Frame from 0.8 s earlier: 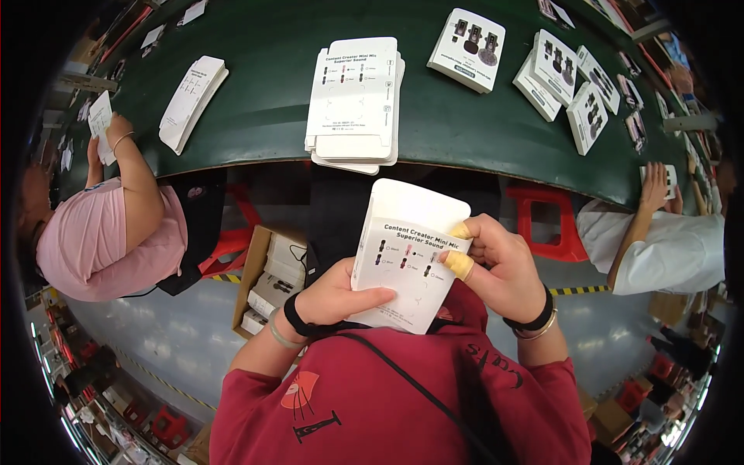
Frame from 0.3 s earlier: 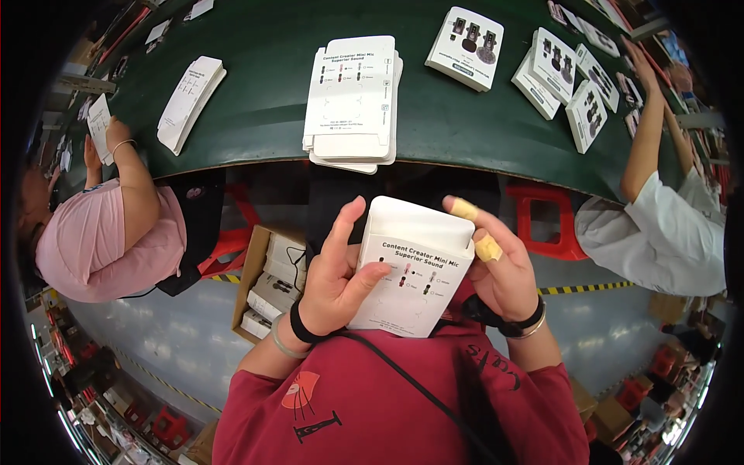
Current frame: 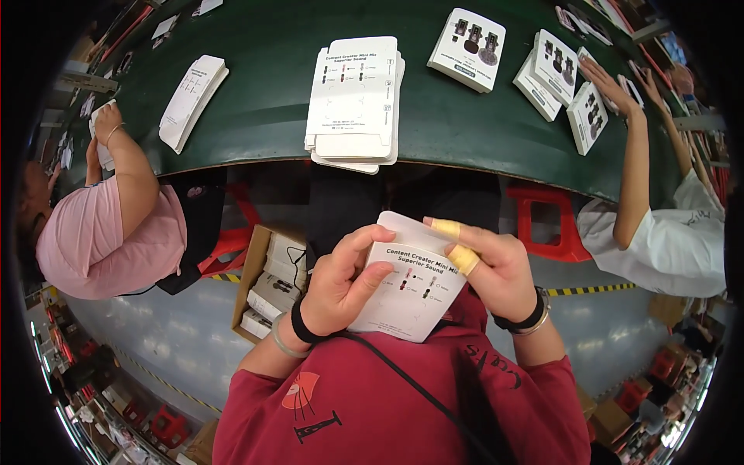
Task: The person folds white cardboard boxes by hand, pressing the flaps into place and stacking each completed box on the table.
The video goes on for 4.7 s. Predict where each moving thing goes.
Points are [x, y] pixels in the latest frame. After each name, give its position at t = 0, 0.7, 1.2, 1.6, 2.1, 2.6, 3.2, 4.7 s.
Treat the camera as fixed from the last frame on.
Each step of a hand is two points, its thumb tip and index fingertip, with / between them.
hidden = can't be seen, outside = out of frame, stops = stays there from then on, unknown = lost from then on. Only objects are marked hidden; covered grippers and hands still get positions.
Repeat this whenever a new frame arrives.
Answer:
white cardboard microphone box: [409, 280] [408, 287] [417, 287] [546, 151] [610, 118] stops
white cardboard microphone box: [355, 99] [355, 99] [355, 99] [355, 99] [333, 82] [432, 178] [412, 258] [418, 283]
left hand: [387, 271]/[378, 219] [396, 233]/[401, 225] [399, 240]/[386, 240] [364, 140]/[338, 112] [317, 97]/[304, 90] [395, 222]/[390, 209] [400, 298]/[444, 246] [401, 247]/[406, 214]
right hand: [451, 254]/[432, 224] [450, 258]/[429, 238] [445, 270]/[446, 260] [590, 183]/[599, 159] [554, 139]/[551, 123] [460, 182]/[485, 140] [450, 256]/[467, 237] [449, 263]/[434, 239]

